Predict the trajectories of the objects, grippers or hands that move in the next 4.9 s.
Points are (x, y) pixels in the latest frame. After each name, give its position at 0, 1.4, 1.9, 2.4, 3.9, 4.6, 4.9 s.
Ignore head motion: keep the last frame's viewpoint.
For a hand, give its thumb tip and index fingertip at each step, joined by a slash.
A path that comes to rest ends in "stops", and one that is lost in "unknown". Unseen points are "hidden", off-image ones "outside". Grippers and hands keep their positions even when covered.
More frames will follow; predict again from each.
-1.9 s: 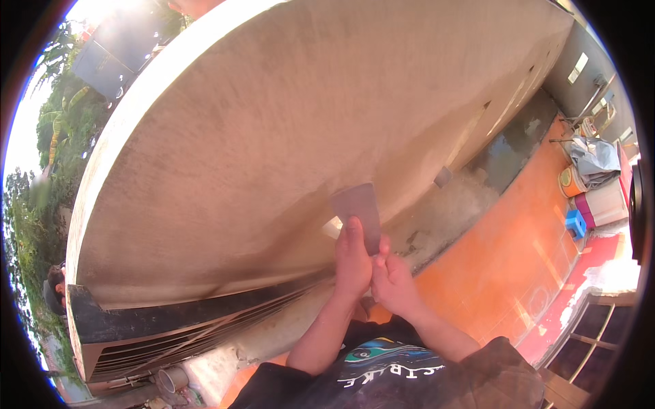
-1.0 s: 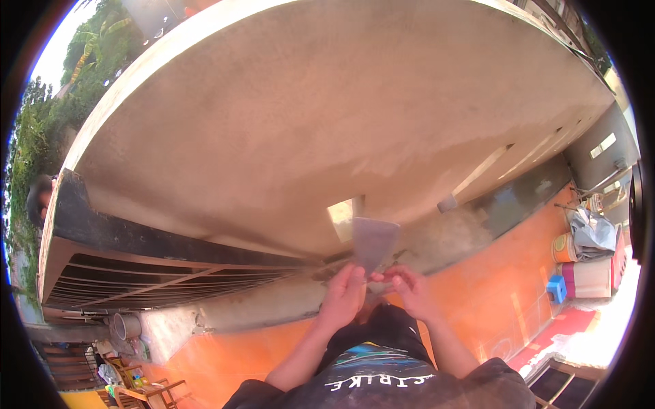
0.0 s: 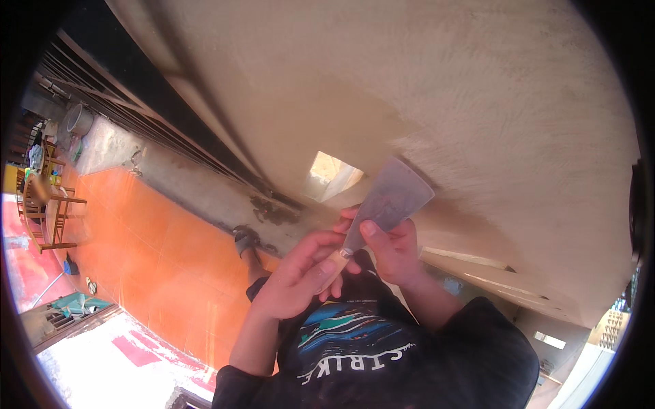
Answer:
metal putty knife with wooden handle: (379, 213) (391, 203) (396, 197) (404, 199) (418, 183) (427, 209) (430, 203)
left hand: (332, 255)/(352, 246) (345, 244)/(347, 240) (345, 241)/(347, 240) (349, 241)/(354, 243) (353, 235)/(360, 246) (366, 248)/(374, 264) (367, 243)/(379, 257)
right hand: (372, 221)/(350, 207) (400, 185)/(382, 181) (400, 182)/(383, 177) (404, 181)/(386, 177) (414, 174)/(395, 173) (423, 188)/(398, 167) (424, 181)/(400, 168)

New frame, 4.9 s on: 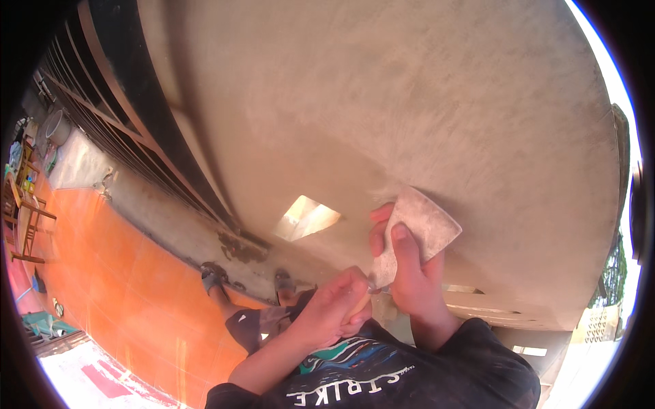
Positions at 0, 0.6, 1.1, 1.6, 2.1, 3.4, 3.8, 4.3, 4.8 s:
metal putty knife with wooden handle: (405, 241) (401, 230) (398, 229) (376, 247) (382, 299) (358, 237) (365, 231) (357, 237) (361, 238)
left hand: (351, 278)/(361, 290) (352, 277)/(369, 288) (342, 269)/(357, 278) (333, 291)/(342, 287) (268, 294)/(270, 287) (358, 244)/(371, 258) (351, 242)/(363, 260) (353, 245)/(365, 263) (362, 244)/(370, 262)
right hand: (400, 224)/(380, 214) (391, 226)/(375, 214) (384, 226)/(371, 216) (349, 253)/(327, 244) (356, 297)/(322, 309) (310, 271)/(299, 271) (307, 267)/(303, 268) (309, 268)/(304, 269) (318, 270)/(305, 271)

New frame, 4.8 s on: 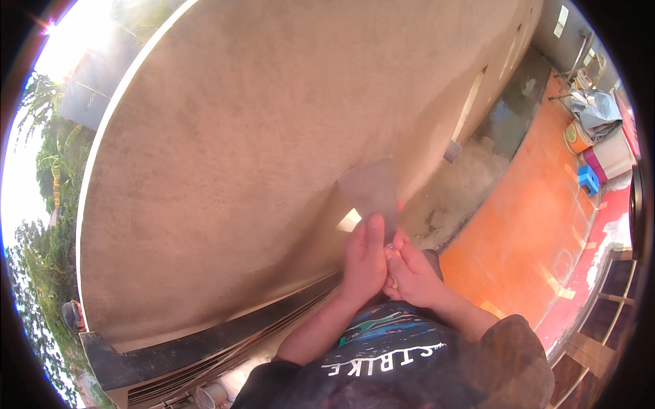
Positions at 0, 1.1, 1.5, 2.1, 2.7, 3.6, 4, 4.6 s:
metal putty knife with wooden handle: (376, 204) (365, 219) (366, 202) (371, 214) (368, 208) (377, 209) (373, 204) (373, 218)
left hand: (376, 213)/(399, 202) (359, 227)/(387, 214) (360, 225)/(388, 210) (369, 220)/(396, 218) (365, 225)/(393, 219) (373, 221)/(401, 219) (370, 215)/(398, 214) (373, 218)/(399, 220)
right hand: (388, 247)/(386, 256) (373, 259)/(374, 272) (376, 260)/(376, 269) (375, 256)/(377, 258) (371, 254)/(374, 260) (382, 251)/(381, 258) (382, 245)/(379, 252) (378, 254)/(380, 263)

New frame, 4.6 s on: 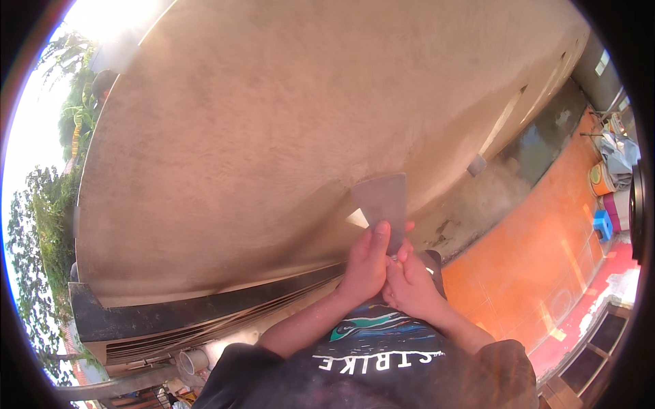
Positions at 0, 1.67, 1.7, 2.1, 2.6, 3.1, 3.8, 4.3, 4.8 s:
left hand: (385, 216)/(411, 224) (386, 219)/(406, 215) (386, 218)/(405, 211) (392, 208)/(409, 195) (392, 202)/(409, 194) (385, 211)/(404, 213) (390, 211)/(405, 200) (385, 209)/(400, 193) (386, 208)/(400, 190)
right hand: (383, 254)/(383, 264) (398, 264)/(385, 269) (396, 265)/(385, 271) (396, 261)/(390, 268) (393, 252)/(378, 252) (395, 258)/(381, 249) (396, 264)/(385, 266) (397, 258)/(388, 262) (397, 257)/(389, 264)

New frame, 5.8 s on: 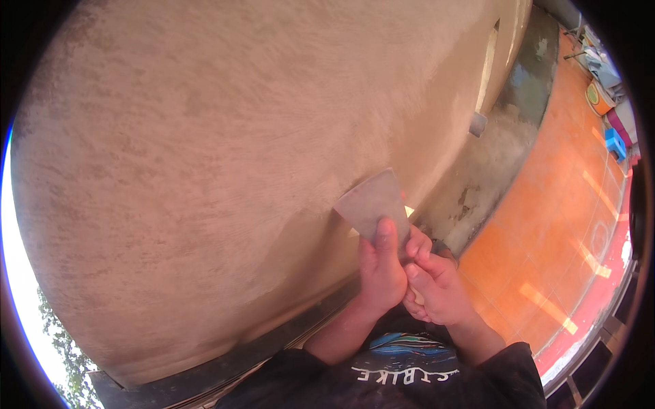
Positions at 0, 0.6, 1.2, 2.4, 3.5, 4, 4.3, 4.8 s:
metal putty knife with wooden handle: (381, 219) (385, 219) (375, 214) (467, 196) (447, 253) (429, 196) (436, 194) (400, 201)
left hand: (379, 216)/(398, 188) (383, 216)/(405, 193) (376, 221)/(402, 191) (437, 314)/(441, 298) (453, 383)/(502, 344) (488, 333)/(509, 277) (446, 274)/(450, 248) (426, 251)/(447, 234)
right hand: (409, 269)/(402, 275) (410, 271)/(401, 274) (407, 281)/(398, 282) (479, 236)/(462, 231) (466, 292)/(451, 283) (466, 236)/(439, 237) (439, 256)/(421, 262) (376, 206)/(372, 218)

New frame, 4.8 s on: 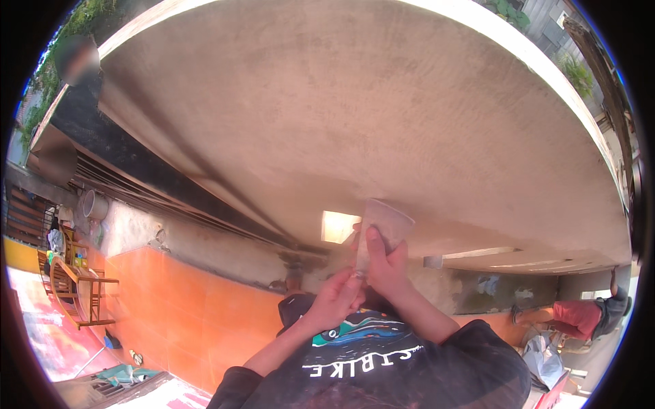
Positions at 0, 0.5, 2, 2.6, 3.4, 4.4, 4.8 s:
metal putty knife with wooden handle: (377, 239) (373, 233) (377, 230) (371, 227) (372, 228) (372, 225) (363, 229)
left hand: (354, 275)/(367, 281) (356, 271)/(366, 285) (352, 267)/(366, 284) (351, 264)/(367, 284) (349, 266)/(357, 282) (339, 262)/(338, 283) (334, 266)/(333, 286)
right hand: (370, 228)/(355, 227) (364, 224)/(352, 225) (357, 219)/(348, 227) (357, 220)/(349, 230) (356, 216)/(345, 227) (358, 209)/(343, 222) (355, 209)/(340, 224)

